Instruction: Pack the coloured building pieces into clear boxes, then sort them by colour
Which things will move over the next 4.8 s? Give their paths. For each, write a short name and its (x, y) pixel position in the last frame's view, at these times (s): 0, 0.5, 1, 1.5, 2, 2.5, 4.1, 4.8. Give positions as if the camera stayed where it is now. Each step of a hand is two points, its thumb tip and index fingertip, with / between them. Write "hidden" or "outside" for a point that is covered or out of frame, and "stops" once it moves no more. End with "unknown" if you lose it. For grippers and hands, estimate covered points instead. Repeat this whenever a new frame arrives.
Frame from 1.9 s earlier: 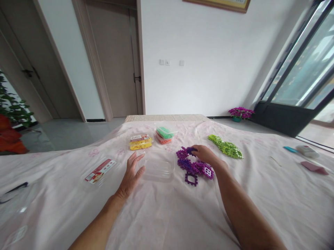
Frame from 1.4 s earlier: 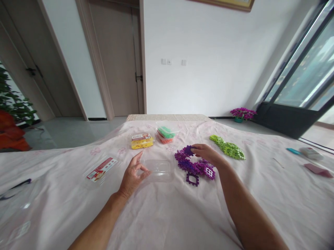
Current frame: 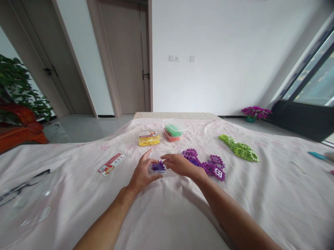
purple triangular building piece: hidden hidden (193, 152) (172, 161) (167, 163) stops
purple lattice building piece: hidden hidden hidden hidden (187, 155) (187, 155) (187, 155) (178, 151)
left hand: (162, 175)/(159, 163) (161, 174)/(154, 171) (161, 173)/(158, 161) stops
right hand: (167, 163)/(160, 161) (181, 149)/(175, 145) (195, 150)/(194, 150) (177, 151)/(175, 149) (193, 159)/(191, 155) (198, 167)/(192, 159) (191, 156)/(187, 151) (183, 148)/(179, 146)

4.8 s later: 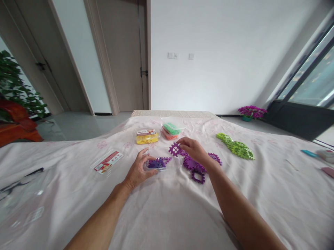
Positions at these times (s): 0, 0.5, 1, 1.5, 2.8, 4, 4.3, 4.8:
purple lattice building piece: (176, 149) (166, 162) (168, 161) (168, 161) hidden hidden hidden hidden
purple square building piece: hidden (188, 151) (188, 151) (185, 152) (167, 163) hidden hidden hidden
right hand: (181, 146)/(177, 144) (173, 159)/(165, 161) (193, 167)/(186, 154) (190, 157)/(185, 149) (180, 148)/(178, 145) (168, 157)/(170, 157) (169, 157)/(167, 157) (171, 156)/(167, 156)

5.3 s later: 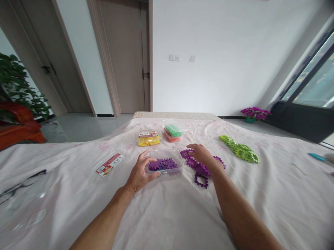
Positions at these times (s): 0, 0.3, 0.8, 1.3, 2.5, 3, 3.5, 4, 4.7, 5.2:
purple window building piece: (186, 153) (186, 153) (184, 150) (171, 162) (170, 164) hidden hidden hidden hidden hidden
purple frame building piece: hidden hidden hidden hidden (180, 146) (161, 164) (163, 164) hidden hidden hidden
purple lattice building piece: hidden hidden hidden hidden hidden hidden (190, 162) (188, 152) (172, 164) (172, 164)
left hand: (158, 173)/(156, 161) (158, 173)/(156, 162) (158, 173)/(156, 162) (159, 174)/(156, 161) (159, 173)/(156, 159) (160, 174)/(155, 155) (159, 174)/(157, 171) (159, 174)/(158, 169) (159, 174)/(159, 167) (159, 174)/(159, 165)
right hand: (191, 153)/(187, 147) (188, 158)/(183, 150) (183, 154)/(183, 145) (173, 165)/(169, 156) (183, 152)/(180, 142) (164, 161)/(159, 153) (194, 164)/(190, 155) (190, 157)/(186, 149) (179, 165)/(169, 156) (190, 173)/(182, 159)

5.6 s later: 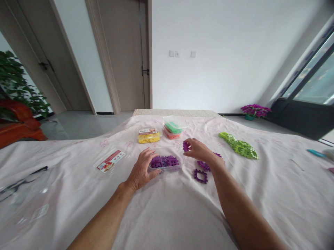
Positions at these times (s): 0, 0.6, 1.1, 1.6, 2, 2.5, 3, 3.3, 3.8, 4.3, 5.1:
solid purple building piece: (187, 147) (165, 155) (160, 161) (160, 161) (158, 161) (157, 161) (157, 161) (157, 162) hidden hidden hidden
purple toothed building piece: hidden hidden hidden hidden hidden hidden hidden (203, 163) (203, 163) (202, 161) (173, 160)
right hand: (186, 153)/(185, 146) (166, 163)/(164, 152) (178, 151)/(174, 145) (166, 157)/(162, 154) (163, 161)/(161, 159) (164, 160)/(162, 159) (166, 161)/(161, 159) (170, 160)/(161, 160) (189, 145)/(185, 144) (207, 171)/(199, 159) (175, 154)/(168, 153)

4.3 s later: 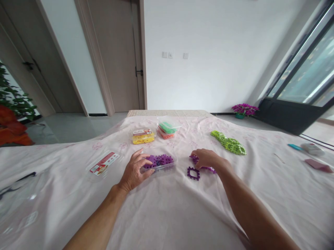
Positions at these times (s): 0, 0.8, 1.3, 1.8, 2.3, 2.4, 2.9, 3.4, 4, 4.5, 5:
purple toothed building piece: (194, 158) (166, 158) (166, 159) hidden hidden hidden hidden hidden hidden hidden hidden
purple window building piece: (210, 167) (210, 167) (212, 167) (213, 167) (198, 151) (190, 146) (161, 145) (159, 152) (165, 155) (165, 158) hidden
left hand: (152, 170)/(152, 165) (153, 170)/(153, 165) (153, 169)/(152, 164) (152, 169)/(152, 162) (152, 169)/(152, 162) (152, 169)/(152, 162) (152, 169)/(152, 161) (152, 168)/(152, 160) stops
right hand: (199, 168)/(192, 157) (168, 153)/(161, 152) (177, 150)/(170, 150) (211, 165)/(205, 155) (201, 153)/(193, 149) (194, 148)/(187, 143) (165, 146)/(157, 141) (162, 148)/(159, 148) (169, 150)/(165, 151) (177, 145)/(173, 145) (202, 155)/(199, 149)

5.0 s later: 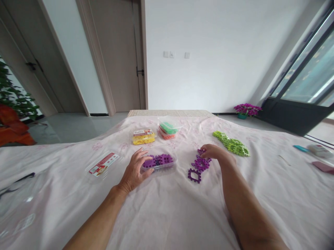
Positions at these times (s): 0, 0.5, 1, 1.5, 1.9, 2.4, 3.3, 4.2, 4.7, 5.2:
purple openwork building piece: (201, 152) (190, 142) (161, 158) (162, 159) hidden hidden hidden hidden hidden hidden
purple frame building piece: hidden hidden hidden hidden hidden (195, 160) (201, 157) (171, 149) (162, 160) (162, 160)
left hand: (151, 169)/(152, 159) (151, 168)/(150, 154) (152, 168)/(148, 149) (150, 169)/(151, 161) (148, 169)/(147, 159) (148, 171)/(143, 153) (147, 174)/(142, 154) (147, 172)/(139, 152) (149, 174)/(149, 162) (149, 172)/(149, 167)
right hand: (204, 156)/(200, 150) (192, 144)/(190, 140) (159, 153)/(152, 149) (179, 143)/(175, 139) (198, 152)/(198, 147) (196, 158)/(194, 153) (204, 155)/(201, 156) (172, 156)/(172, 139) (172, 146)/(170, 141) (194, 163)/(190, 156)

